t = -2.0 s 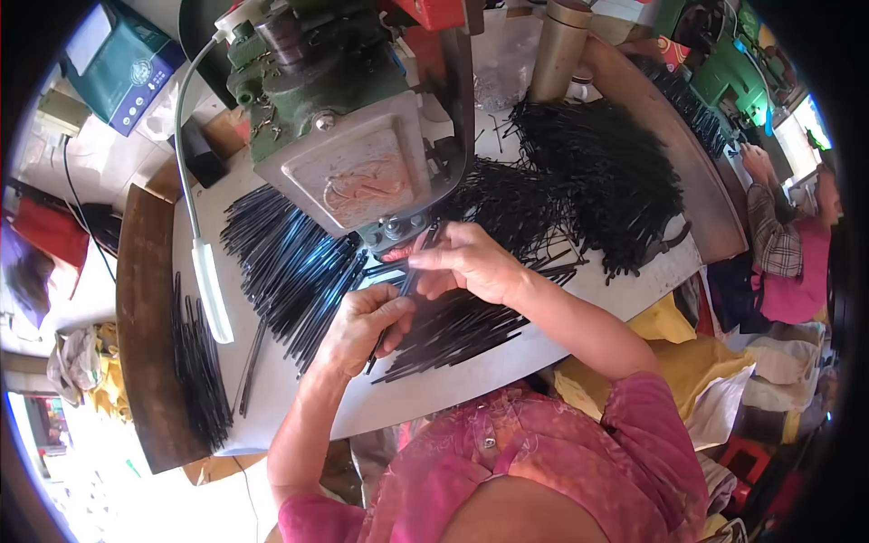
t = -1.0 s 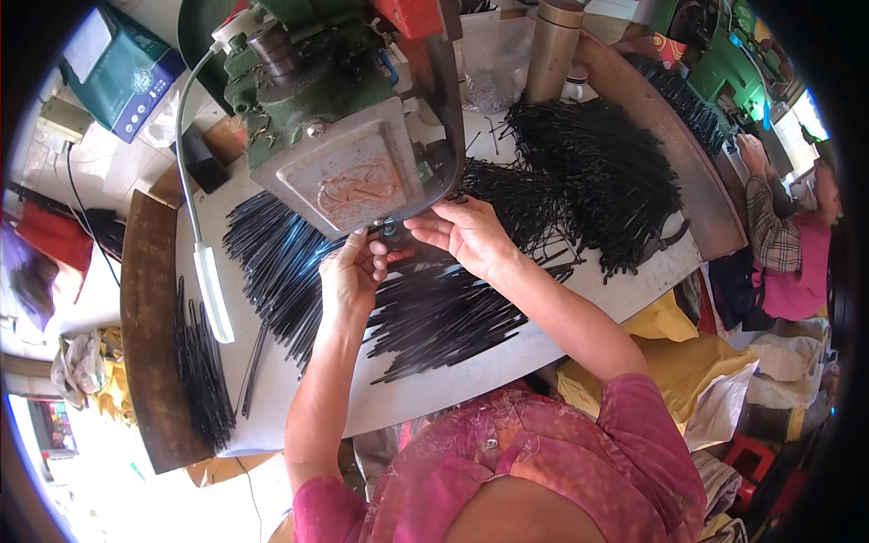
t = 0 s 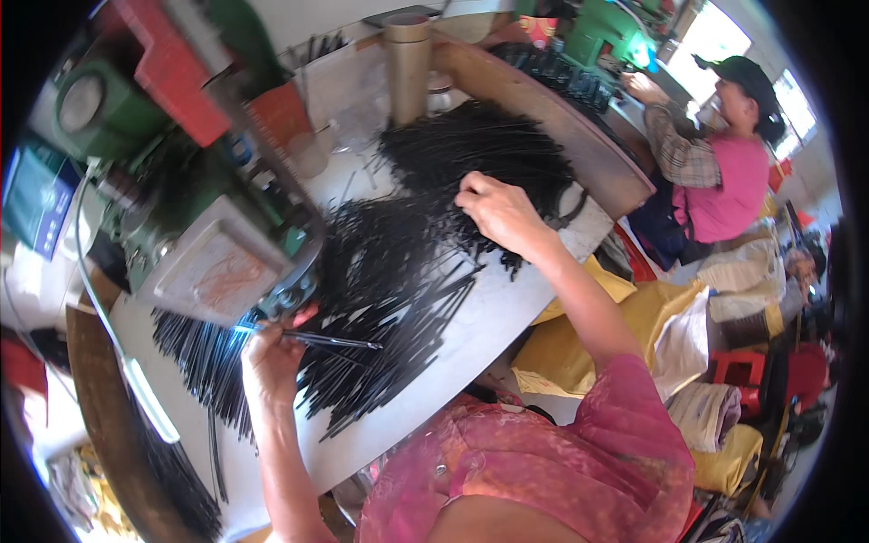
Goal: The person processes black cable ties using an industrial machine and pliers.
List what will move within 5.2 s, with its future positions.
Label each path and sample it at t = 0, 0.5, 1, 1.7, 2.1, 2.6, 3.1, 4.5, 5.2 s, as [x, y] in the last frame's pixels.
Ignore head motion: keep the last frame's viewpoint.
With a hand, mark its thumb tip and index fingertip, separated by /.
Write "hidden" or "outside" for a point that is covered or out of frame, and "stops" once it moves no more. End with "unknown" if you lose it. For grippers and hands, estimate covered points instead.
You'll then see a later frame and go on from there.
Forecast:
black folding strip assembly: [312, 338] [298, 383] [298, 378] [299, 373] [299, 374] [304, 369] [291, 374] [308, 366] [305, 367]
thin black rod: hidden hidden [375, 313] [372, 321] [379, 335] [357, 357] [363, 347] [347, 357] [316, 366]
left hand: [274, 326]/[273, 323] [290, 335]/[285, 336] [294, 330]/[289, 317] [295, 325]/[289, 308] [297, 329]/[297, 327] [300, 317]/[303, 324] [294, 323]/[294, 331] [298, 311]/[290, 317] [296, 313]/[283, 318]
right hand: [472, 207]/[469, 205] [402, 284]/[374, 278] [308, 293]/[311, 297] [305, 292]/[317, 305] [307, 297]/[320, 310] [300, 298]/[306, 312] [302, 298]/[308, 312] [297, 297]/[301, 311] [340, 260]/[339, 261]

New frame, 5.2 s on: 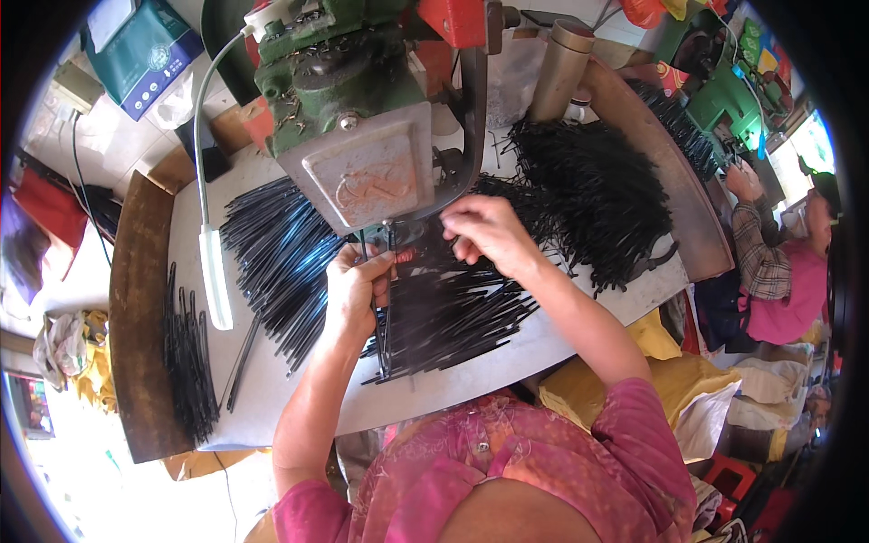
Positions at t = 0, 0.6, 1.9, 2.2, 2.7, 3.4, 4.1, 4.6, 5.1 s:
black folding strip assembly: [377, 307] [218, 357] hidden hidden hidden hidden hidden hidden hidden
long black strip: hidden hidden [367, 247] [371, 250] [371, 250] [375, 243] [422, 289] [191, 341] hidden
short black strip: hidden hidden hidden hidden [449, 213] [451, 215] [465, 256] [505, 228] [475, 236]
left hand: [388, 252]/[374, 253] [230, 345]/[224, 341] [366, 256]/[367, 244] [370, 257]/[369, 245] [374, 255]/[369, 244] [374, 254]/[375, 243] [434, 292]/[431, 294] [202, 364]/[192, 349] [322, 292]/[323, 292]
right hand: [449, 218]/[445, 219] [489, 236]/[485, 234] [419, 251]/[414, 244] [421, 229]/[418, 234] [430, 212]/[427, 215] [428, 210]/[425, 214] [443, 260]/[444, 258] [487, 238]/[494, 239] [465, 243]/[474, 237]

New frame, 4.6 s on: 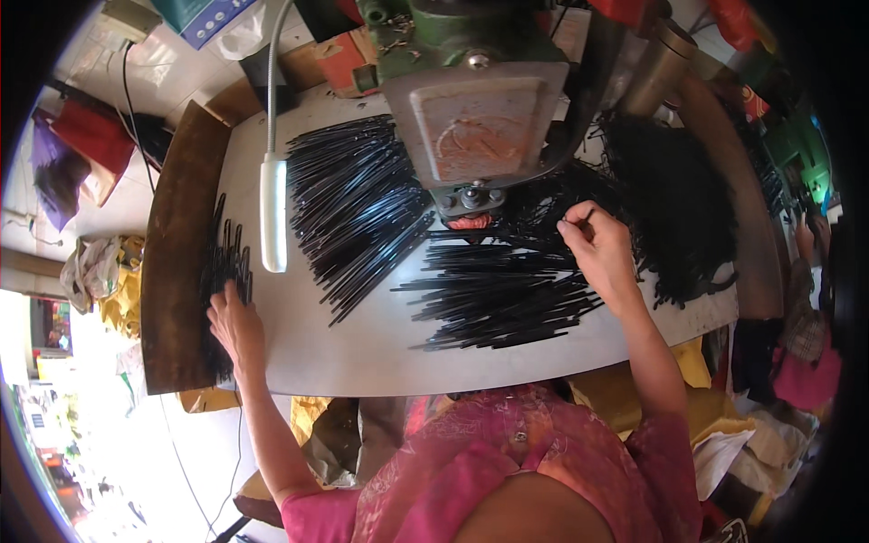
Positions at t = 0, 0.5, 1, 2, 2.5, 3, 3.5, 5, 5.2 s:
short black strip: [584, 217] [553, 219] [508, 241] [504, 238] [504, 235] [486, 222] hidden hidden hidden
black folding strip assembly: hidden [396, 239] [434, 214] [439, 212] [438, 213] [446, 278] [475, 198] [466, 210] [453, 257]
left hand: [239, 303]/[230, 286] [382, 247]/[383, 247] [432, 219]/[435, 205] [431, 222]/[433, 207] [423, 226]/[423, 218] [451, 281]/[448, 294] [434, 197]/[452, 215] [430, 201]/[437, 204] [427, 210]/[434, 206]
right hand: [565, 224]/[571, 226] [542, 224]/[551, 220] [489, 206]/[491, 229] [487, 206]/[488, 230] [486, 210]/[487, 234] [480, 218]/[470, 227] [525, 176]/[515, 176] [641, 218]/[639, 206] [666, 238]/[665, 227]

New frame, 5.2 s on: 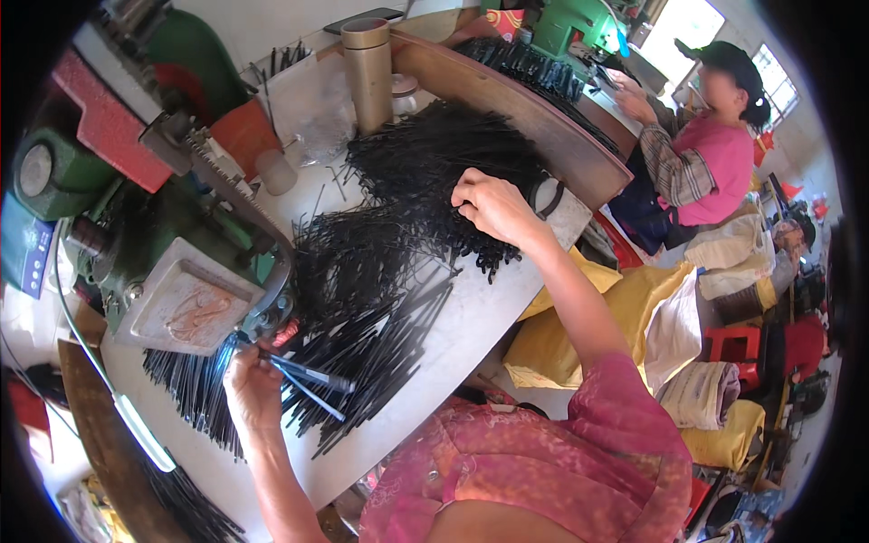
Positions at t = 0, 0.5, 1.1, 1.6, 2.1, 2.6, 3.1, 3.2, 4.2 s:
black folding strip assembly: [292, 368] [285, 389] [285, 394] [291, 391] [290, 391] [293, 384] [293, 384] [288, 393] hidden
thin black rod: hidden hidden [342, 332] [350, 338] [351, 370] [334, 371] [306, 381] hidden hidden
left hand: [247, 346]/[252, 339] [275, 345]/[276, 346] [281, 354]/[271, 336] [283, 349]/[273, 333] [280, 344]/[285, 353] [280, 333]/[285, 340] [278, 333]/[269, 338] [266, 342]/[260, 348] [295, 353]/[290, 344]
right hand: [467, 211]/[460, 202] [312, 309]/[302, 299] [280, 314]/[294, 322] [278, 315]/[283, 324] [285, 322]/[294, 334] [278, 320]/[283, 334] [294, 310]/[297, 318] [314, 288]/[313, 294] [371, 276]/[359, 272]

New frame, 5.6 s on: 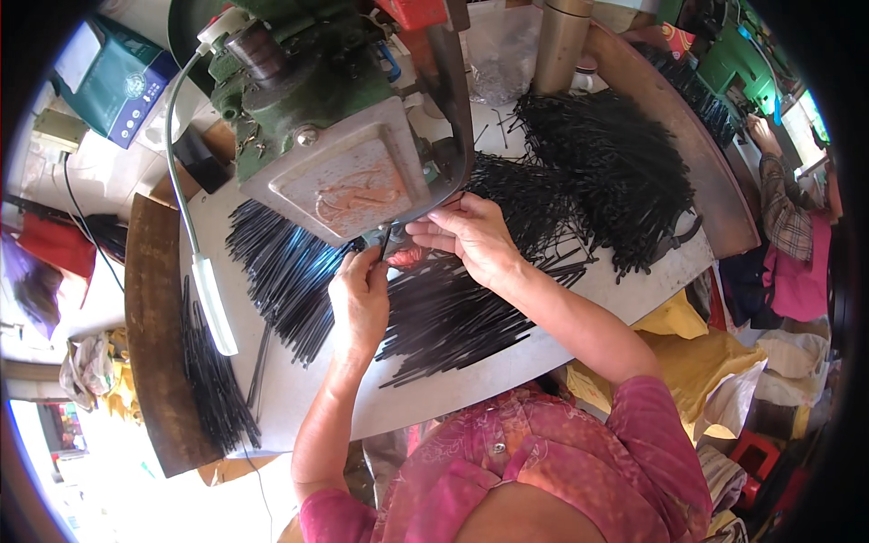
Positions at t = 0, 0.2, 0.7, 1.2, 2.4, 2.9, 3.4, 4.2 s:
short black strip: [452, 201] [452, 199] [452, 200] [453, 202] [483, 267] [446, 261] stops
black folding strip assembly: hidden hidden hidden hidden [329, 274] [363, 257] [368, 250] [372, 250]
left hand: [379, 263]/[377, 248] [379, 266]/[377, 250] [381, 262]/[378, 246] [378, 265]/[379, 248] [340, 295]/[338, 293] [363, 266]/[360, 247] [369, 263]/[370, 246] [370, 265]/[371, 249]
right hand: [433, 205]/[426, 207] [432, 202]/[428, 206] [431, 202]/[426, 205] [431, 205]/[425, 205] [458, 244]/[466, 261] [414, 232]/[429, 252] [411, 232]/[423, 251] [414, 234]/[419, 253]

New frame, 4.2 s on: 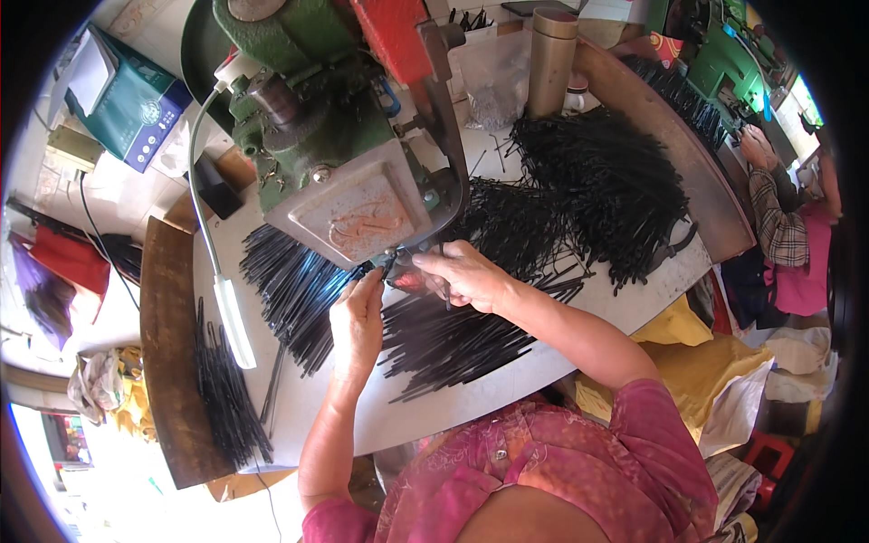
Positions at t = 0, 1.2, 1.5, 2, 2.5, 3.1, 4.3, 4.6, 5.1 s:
short black strip: [445, 278] [417, 284] hidden hidden hidden hidden hidden hidden hidden
black folding strip assembly: [379, 273] [395, 330] [396, 307] [408, 252] [406, 251] [403, 261] [385, 337] [387, 348] [387, 337]
left hand: [378, 287]/[378, 272] [393, 330]/[398, 348] [403, 323]/[395, 315] [368, 259]/[383, 268] [365, 258]/[380, 266] [359, 263]/[368, 264] [387, 287]/[385, 288] [390, 296]/[389, 284] [394, 293]/[392, 273]
right hand: [418, 256]/[423, 275] [412, 286]/[404, 290] [433, 266]/[422, 269] [448, 218]/[437, 222] [447, 218]/[436, 224] [502, 218]/[499, 214] [516, 250]/[512, 239] [414, 278]/[409, 269] [416, 256]/[424, 269]

